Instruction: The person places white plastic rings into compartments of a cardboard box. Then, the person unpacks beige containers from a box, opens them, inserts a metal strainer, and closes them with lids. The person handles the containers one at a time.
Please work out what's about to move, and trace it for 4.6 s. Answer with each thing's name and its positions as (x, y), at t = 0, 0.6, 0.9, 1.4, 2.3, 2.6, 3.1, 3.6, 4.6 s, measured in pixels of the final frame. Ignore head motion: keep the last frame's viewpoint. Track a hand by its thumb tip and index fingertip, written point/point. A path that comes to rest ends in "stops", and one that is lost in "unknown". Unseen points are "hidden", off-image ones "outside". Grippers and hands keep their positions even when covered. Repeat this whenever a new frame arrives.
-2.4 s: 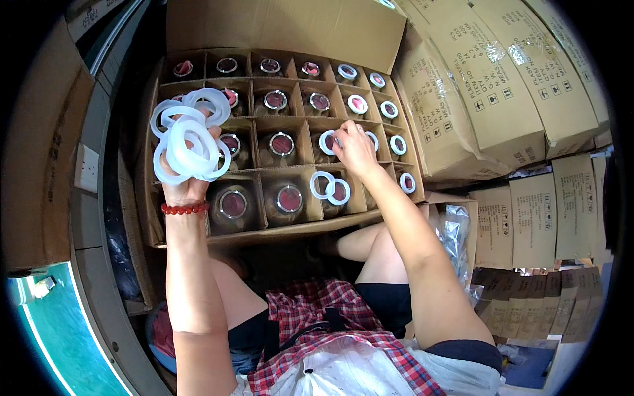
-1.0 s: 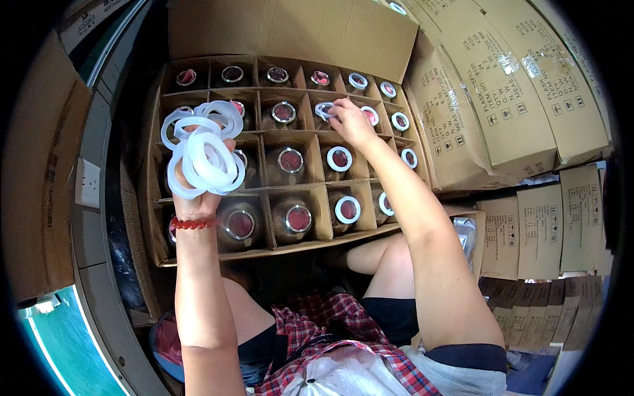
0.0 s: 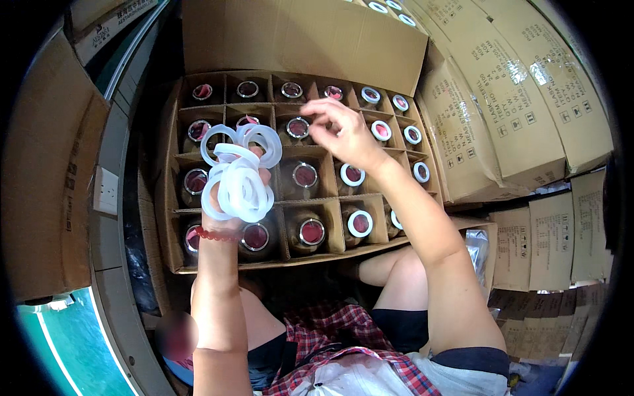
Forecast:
bunch of white plastic rings: (240, 172) (245, 172) (240, 168) (240, 168) (241, 165) (240, 166) (228, 166) (243, 167) (246, 170)
white plastic ring: hidden (309, 99) (344, 83) (336, 86) (337, 91) (338, 90) (333, 90) stops
white plastic ring: hidden (281, 189) (303, 195) (303, 195) (303, 195) (303, 195) (294, 191) (265, 131) (286, 130)
left hand: (225, 175)/(240, 148) (241, 161)/(247, 147) (229, 160)/(236, 146) (234, 163)/(241, 149) (244, 166)/(246, 148) (238, 154)/(242, 145) (224, 160)/(228, 142) (247, 154)/(258, 138) (250, 154)/(255, 144)
right hand: (312, 132)/(305, 112) (321, 103)/(316, 96) (342, 92)/(345, 86) (344, 91)/(342, 87) (349, 93)/(344, 87) (351, 94)/(342, 86) (310, 197)/(305, 190) (284, 146)/(281, 139) (310, 128)/(306, 124)

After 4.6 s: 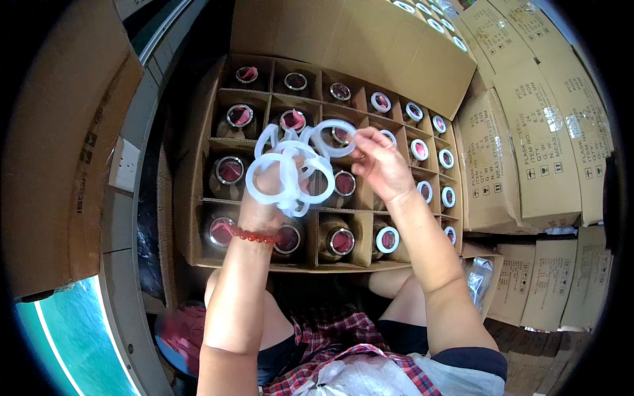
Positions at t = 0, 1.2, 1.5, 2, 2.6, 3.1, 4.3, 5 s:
bunch of white plastic rings: (289, 173) (295, 173) (297, 173) (276, 167) (280, 167) (289, 174) (288, 182) (261, 197)
white plastic ring: (335, 138) (338, 93) stops
white plastic ring: hidden hidden (317, 148) (342, 134) stops
white plastic ring: hidden hidden hidden hidden hidden (319, 175) (341, 188) (341, 188)
left hand: (299, 158)/(302, 146) (301, 161)/(307, 154) (302, 157)/(307, 154) (281, 148)/(284, 148) (284, 149)/(287, 149) (298, 161)/(301, 156) (305, 176)/(307, 168) (284, 193)/(281, 187)
right hand: (359, 140)/(356, 135) (338, 169)/(323, 146) (334, 164)/(329, 152) (359, 150)/(350, 143) (342, 148)/(336, 121) (334, 192)/(329, 181) (331, 200)/(338, 168) (355, 256)/(351, 245)

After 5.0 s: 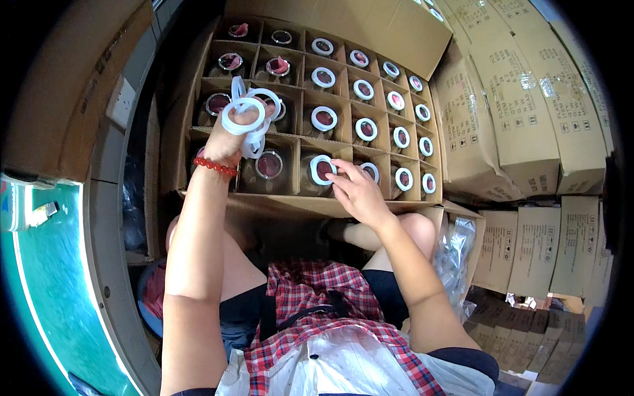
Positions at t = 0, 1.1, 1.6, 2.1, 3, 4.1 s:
bunch of white plastic rings: (250, 116) (264, 111) (205, 104) (218, 103) (229, 115) (221, 107)
white plastic ring: hidden (258, 118) (265, 163) (271, 170) stops
white plastic ring: hidden hidden hidden hidden (257, 90) (274, 112)
left hand: (272, 110)/(269, 109) (278, 109)/(279, 106) (219, 93)/(214, 90) (228, 86)/(227, 86) (235, 110)/(253, 98) (231, 90)/(228, 87)
right hand: (338, 187)/(333, 176) (285, 157)/(283, 125) (282, 176)/(276, 166) (292, 184)/(287, 179) (270, 97)/(268, 85) (279, 127)/(280, 118)

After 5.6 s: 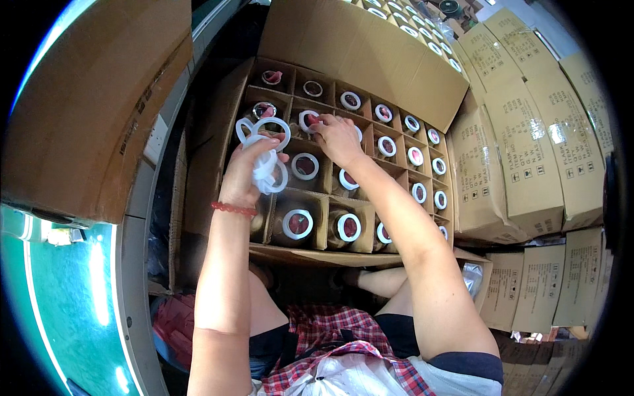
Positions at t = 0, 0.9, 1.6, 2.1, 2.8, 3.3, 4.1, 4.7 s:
bunch of white plastic rings: (265, 153) (290, 165) (261, 149) (262, 147) (261, 149) (275, 156) (281, 155) (280, 155)
white plastic ring: hidden hidden hidden hidden (253, 128) (285, 64) (266, 77) (271, 78)
left hand: (274, 141)/(271, 138) (298, 168)/(300, 156) (261, 130)/(259, 129) (261, 128)/(261, 128) (255, 124)/(262, 124) (275, 125)/(278, 128) (284, 126)/(287, 128) (278, 125)/(283, 129)
right hand: (320, 136)/(315, 128) (303, 122)/(293, 104) (320, 90)/(320, 84) (318, 96)/(310, 91) (283, 124)/(268, 105) (287, 76)/(286, 71) (274, 85)/(266, 77) (281, 85)/(272, 74)

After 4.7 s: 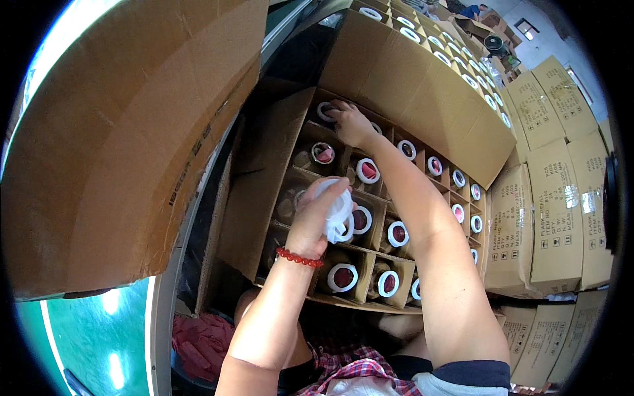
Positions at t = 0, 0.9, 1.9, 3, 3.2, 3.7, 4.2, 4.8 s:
bunch of white plastic rings: (337, 210) (339, 212) (362, 233) (272, 193) (261, 192) (264, 191) (282, 194) (260, 190)
white plastic ring: hidden (338, 150) (326, 146) (321, 154) stops
white plastic ring: hidden hidden hidden (319, 176) (303, 197) (306, 197) (306, 201) (306, 207)
white plastic ring: hidden hidden hidden hidden hidden hidden (286, 211) (287, 257)
left hand: (339, 180)/(342, 181) (336, 184)/(343, 177) (372, 210)/(373, 203) (248, 166)/(256, 165) (237, 166)/(244, 165) (240, 165)/(248, 164) (263, 165)/(274, 163) (236, 163)/(246, 165)
right hand: (337, 122)/(328, 107) (360, 149)/(357, 145) (340, 158)/(332, 147) (327, 192)/(327, 178) (317, 218)/(312, 208) (327, 213)/(321, 202) (315, 212)/(301, 198) (299, 244)/(292, 226)

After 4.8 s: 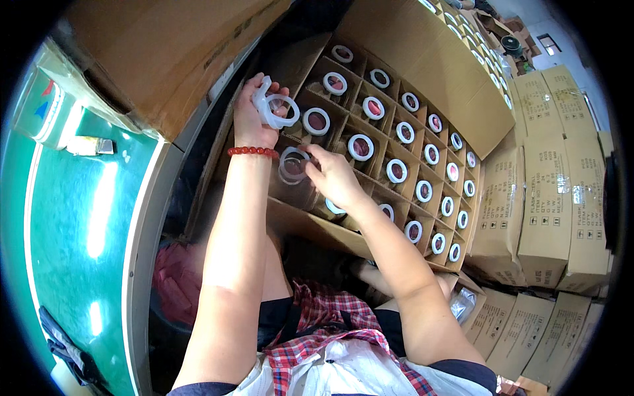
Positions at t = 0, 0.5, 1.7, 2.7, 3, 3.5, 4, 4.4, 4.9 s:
bunch of white plastic rings: (273, 105) (277, 105) (284, 102) (297, 112) (381, 122) hidden hidden hidden hidden
white plastic ring: (294, 161) (288, 169) (286, 172) (295, 171) stops
left hand: (256, 77)/(265, 81) (256, 76)/(267, 79) (262, 73)/(273, 78) (288, 78)/(299, 88) (387, 46)/(382, 63) unknown
right hand: (303, 162)/(298, 144) (305, 168)/(306, 161) (301, 190)/(289, 173) (300, 187)/(292, 174) (357, 239)/(355, 221) (440, 311)/(442, 304) (408, 370)/(414, 367) (382, 381)/(395, 384) (370, 380)/(386, 379)

